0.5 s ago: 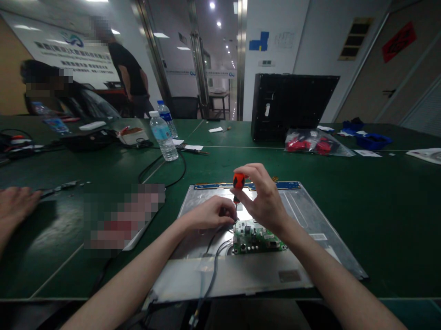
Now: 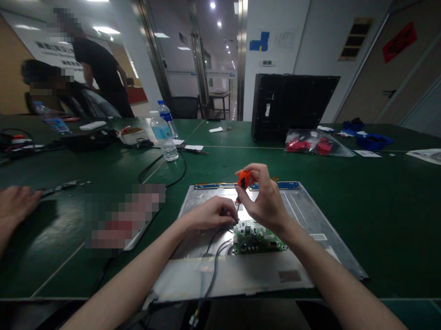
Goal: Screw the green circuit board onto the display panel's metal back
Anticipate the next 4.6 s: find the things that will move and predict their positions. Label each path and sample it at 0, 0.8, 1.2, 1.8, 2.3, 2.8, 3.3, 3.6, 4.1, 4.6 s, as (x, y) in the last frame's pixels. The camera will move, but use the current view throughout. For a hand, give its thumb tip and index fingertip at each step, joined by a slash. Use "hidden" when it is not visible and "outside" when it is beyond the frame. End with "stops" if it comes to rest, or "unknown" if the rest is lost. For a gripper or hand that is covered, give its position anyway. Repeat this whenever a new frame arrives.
orange and black screwdriver: (243, 186) (239, 188) (240, 187) (239, 187) (240, 187) (247, 184) (254, 178) stops
left hand: (234, 224)/(235, 225) (235, 223)/(234, 226) (233, 224)/(233, 226) (234, 223)/(233, 226) (234, 223)/(234, 226) (235, 223)/(235, 223) (227, 203)/(229, 205) (228, 203)/(226, 206) (227, 206)/(226, 209) (224, 237)/(225, 245)
right hand: (238, 188)/(243, 174) (235, 191)/(233, 171) (236, 190)/(233, 171) (237, 191)/(233, 171) (233, 191)/(235, 173) (239, 184)/(243, 170) (246, 178)/(253, 164) stops

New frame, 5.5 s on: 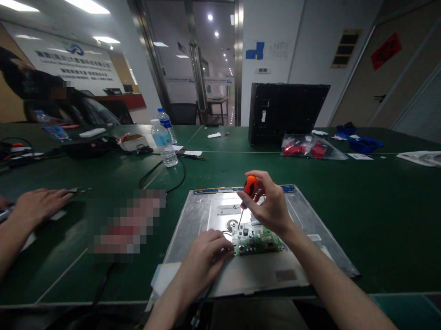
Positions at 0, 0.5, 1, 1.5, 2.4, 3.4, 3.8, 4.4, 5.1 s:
orange and black screwdriver: (249, 191) (250, 192) (250, 193) (247, 195) (244, 199) (238, 209) (238, 211) (235, 220) (232, 217)
right hand: (239, 193)/(246, 178) (240, 193)/(246, 178) (240, 194)/(246, 180) (238, 199)/(243, 183) (233, 206)/(239, 188) (228, 216)/(231, 197) (227, 217)/(232, 198) (224, 229)/(226, 205) (228, 225)/(223, 205)

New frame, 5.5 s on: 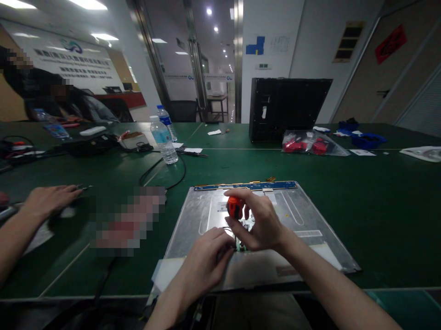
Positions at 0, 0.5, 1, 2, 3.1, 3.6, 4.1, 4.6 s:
right hand: (229, 221)/(224, 199) (228, 222)/(223, 199) (226, 221)/(224, 201) (226, 218)/(226, 199) (226, 216)/(226, 199) (231, 214)/(225, 197) (236, 211)/(225, 195) (234, 214)/(224, 195)

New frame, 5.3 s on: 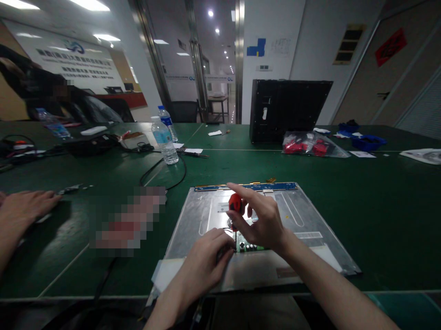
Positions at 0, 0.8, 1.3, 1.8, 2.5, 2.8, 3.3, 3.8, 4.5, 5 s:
right hand: (230, 214)/(227, 192) (233, 212)/(227, 198) (235, 213)/(233, 200) (226, 215)/(233, 198) (229, 213)/(234, 201) (229, 215)/(236, 200) (237, 209)/(237, 198) (236, 206)/(238, 194) (234, 213)/(235, 201) (234, 214)/(233, 201)

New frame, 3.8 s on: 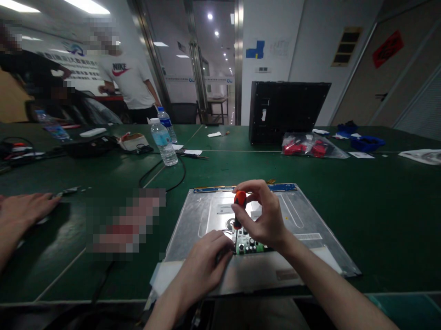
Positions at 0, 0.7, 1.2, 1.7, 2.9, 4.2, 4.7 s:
right hand: (235, 207)/(237, 196) (233, 215)/(234, 202) (233, 216)/(232, 203) (236, 213)/(231, 201) (235, 215)/(232, 198) (232, 217)/(229, 201) (236, 216)/(227, 199)

